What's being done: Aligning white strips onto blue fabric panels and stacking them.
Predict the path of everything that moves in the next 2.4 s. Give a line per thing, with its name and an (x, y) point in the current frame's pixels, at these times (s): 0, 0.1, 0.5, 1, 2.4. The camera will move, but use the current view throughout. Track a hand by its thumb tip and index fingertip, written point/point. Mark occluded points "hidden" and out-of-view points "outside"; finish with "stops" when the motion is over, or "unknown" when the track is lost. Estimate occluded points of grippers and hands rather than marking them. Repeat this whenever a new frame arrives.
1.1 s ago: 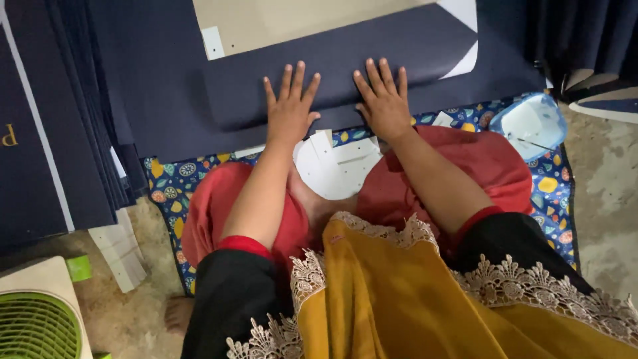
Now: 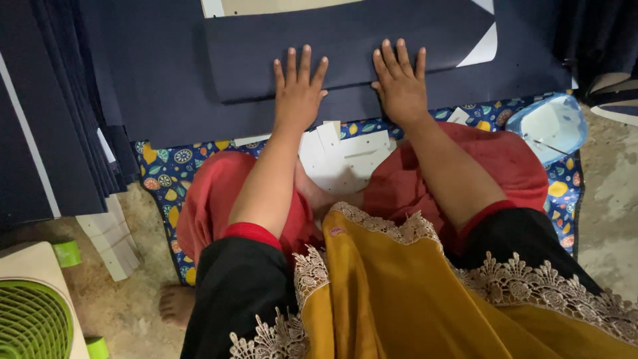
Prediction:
left hand: (326, 93)/(326, 58) (326, 93)/(326, 60) (329, 96)/(329, 64) (331, 94)/(327, 63) (305, 90)/(260, 54)
right hand: (373, 82)/(374, 51) (373, 82)/(374, 52) (361, 92)/(359, 62) (357, 95)/(360, 64) (347, 108)/(348, 74)

